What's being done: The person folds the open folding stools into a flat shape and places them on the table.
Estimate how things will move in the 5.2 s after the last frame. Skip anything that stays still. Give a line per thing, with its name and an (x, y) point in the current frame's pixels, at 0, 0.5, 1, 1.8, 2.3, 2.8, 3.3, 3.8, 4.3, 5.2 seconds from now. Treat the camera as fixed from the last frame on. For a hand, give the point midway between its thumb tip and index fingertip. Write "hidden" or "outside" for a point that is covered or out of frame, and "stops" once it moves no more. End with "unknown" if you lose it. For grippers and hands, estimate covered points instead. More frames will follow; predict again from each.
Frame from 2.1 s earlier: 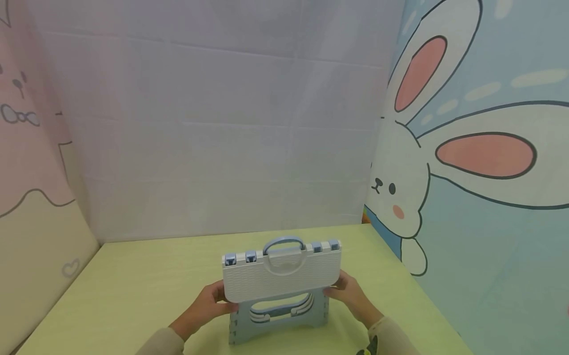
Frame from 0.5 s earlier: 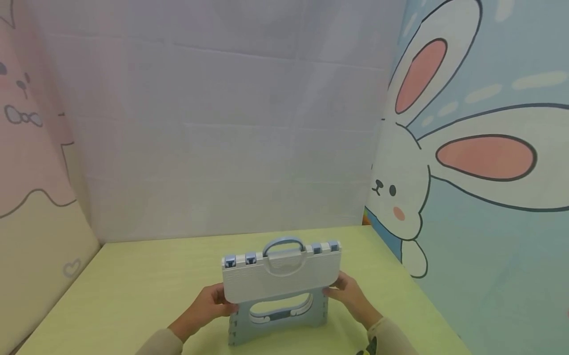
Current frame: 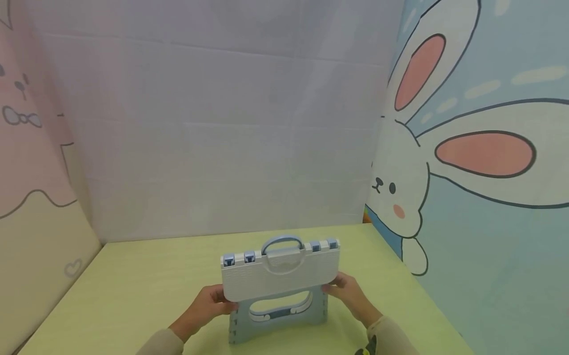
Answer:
right hand: (320, 280) (317, 273) (316, 272) (313, 275) (313, 278) (313, 280) (313, 283) (312, 286) stops

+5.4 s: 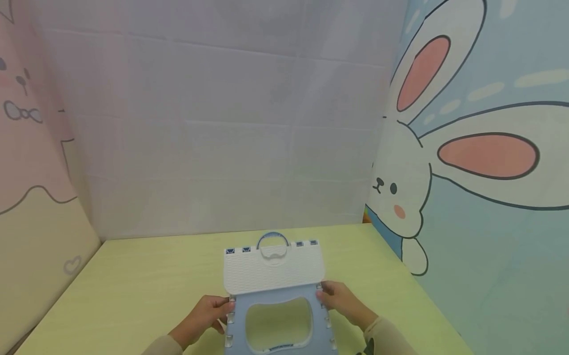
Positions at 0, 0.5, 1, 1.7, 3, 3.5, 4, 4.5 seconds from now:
left hand: (236, 305) (236, 304) (236, 306) (235, 307) (236, 313) (234, 316) stops
right hand: (313, 290) (313, 291) (313, 291) (313, 294) (312, 301) (312, 304) stops

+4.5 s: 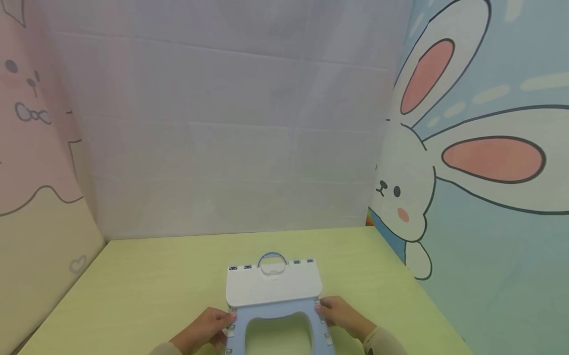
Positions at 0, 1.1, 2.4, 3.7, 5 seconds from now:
blue and white folding stool: (276, 309) (275, 313) (275, 317) (273, 320) (273, 322)
left hand: (236, 324) (236, 329) (235, 335) (234, 338) (234, 342)
right hand: (314, 311) (314, 316) (314, 322) (315, 326) (313, 328)

